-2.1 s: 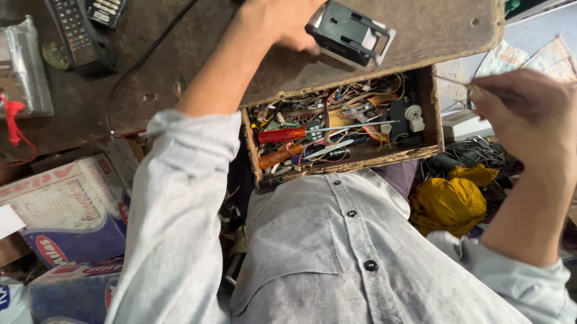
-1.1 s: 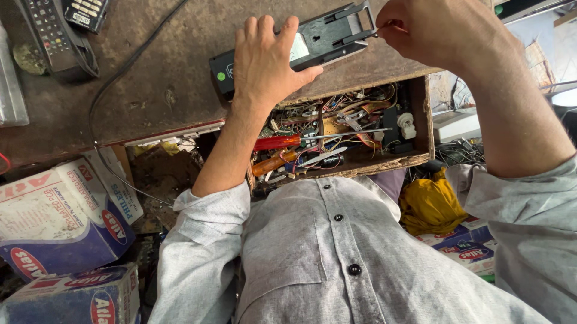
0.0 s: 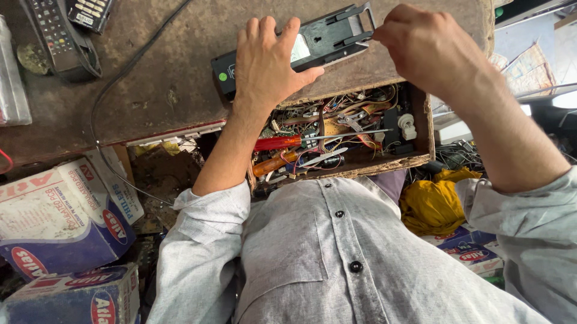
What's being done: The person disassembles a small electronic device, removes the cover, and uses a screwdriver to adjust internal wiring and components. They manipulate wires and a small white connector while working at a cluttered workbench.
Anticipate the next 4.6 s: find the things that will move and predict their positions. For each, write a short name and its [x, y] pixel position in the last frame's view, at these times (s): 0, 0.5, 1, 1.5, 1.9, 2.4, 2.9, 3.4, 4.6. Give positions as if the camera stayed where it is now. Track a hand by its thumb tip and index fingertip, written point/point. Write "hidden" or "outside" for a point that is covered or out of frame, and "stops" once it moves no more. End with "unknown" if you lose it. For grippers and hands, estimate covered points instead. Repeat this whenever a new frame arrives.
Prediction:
small thin screwdriver: [371, 39] [369, 28] [415, 46] [406, 85] [400, 69] [400, 68] [391, 61] [368, 52] hidden
left hand: [318, 71]/[294, 21] [316, 71]/[294, 21] [316, 75]/[292, 21] [316, 79]/[303, 25] [315, 80]/[303, 25] [314, 77]/[304, 22] [312, 80]/[301, 23] [311, 81]/[294, 27] [302, 31]/[305, 41]
right hand: [391, 36]/[377, 36] [372, 35]/[399, 38] [424, 50]/[424, 49] [413, 96]/[413, 87] [405, 81]/[405, 71] [404, 81]/[404, 70] [396, 70]/[394, 62] [368, 35]/[368, 24] [323, 75]/[315, 60]

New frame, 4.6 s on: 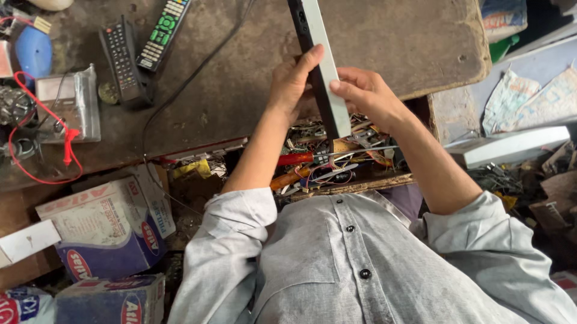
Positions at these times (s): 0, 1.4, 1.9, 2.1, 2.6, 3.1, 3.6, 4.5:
black device housing with circuit board: [312, 61] [311, 59] [281, 66] [276, 65] [283, 59] [286, 51] [293, 60] [288, 64]
white LED panel cover: [326, 61] [351, 54] [339, 55] [324, 58] [323, 68] [324, 82] [326, 98] [339, 86]
left hand: [317, 52]/[321, 62] [298, 44]/[316, 56] [267, 47]/[285, 66] [261, 48]/[276, 61] [271, 33]/[267, 52] [280, 32]/[265, 48] [289, 42]/[281, 44] [291, 118]/[290, 94]
right hand: [336, 88]/[330, 78] [363, 56]/[336, 68] [371, 54]/[357, 55] [353, 74]/[353, 65] [330, 99]/[367, 51] [354, 83]/[340, 73] [348, 114]/[335, 107] [350, 97]/[345, 88]

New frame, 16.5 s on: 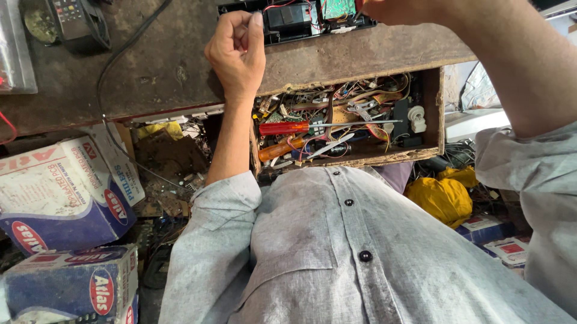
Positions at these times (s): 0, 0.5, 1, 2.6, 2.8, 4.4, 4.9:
small thin screwdriver: hidden hidden hidden [357, 69] [358, 68] [348, 116] [365, 91]
left hand: [256, 15]/[252, 24] [258, 12]/[254, 21] [347, 50]/[337, 34] unknown

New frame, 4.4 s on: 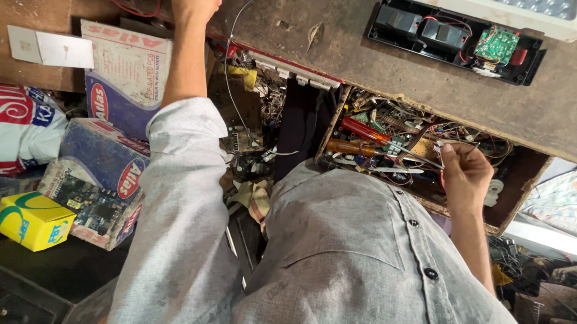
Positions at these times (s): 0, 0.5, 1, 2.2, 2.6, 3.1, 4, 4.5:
small thin screwdriver: [442, 147] [474, 132] [493, 96] [483, 96] [488, 110] [533, 98] [561, 85] [534, 94]
small white connector piece: [485, 72] [485, 72] [479, 70] [473, 73] [478, 74] [502, 65] hidden hidden
right hand: [446, 146]/[445, 150] [468, 136]/[466, 138] [489, 78]/[504, 68] [489, 75]/[494, 75] [481, 86]/[497, 93] [512, 83]/[525, 91] [547, 79]/[556, 68] [519, 78]/[527, 76]

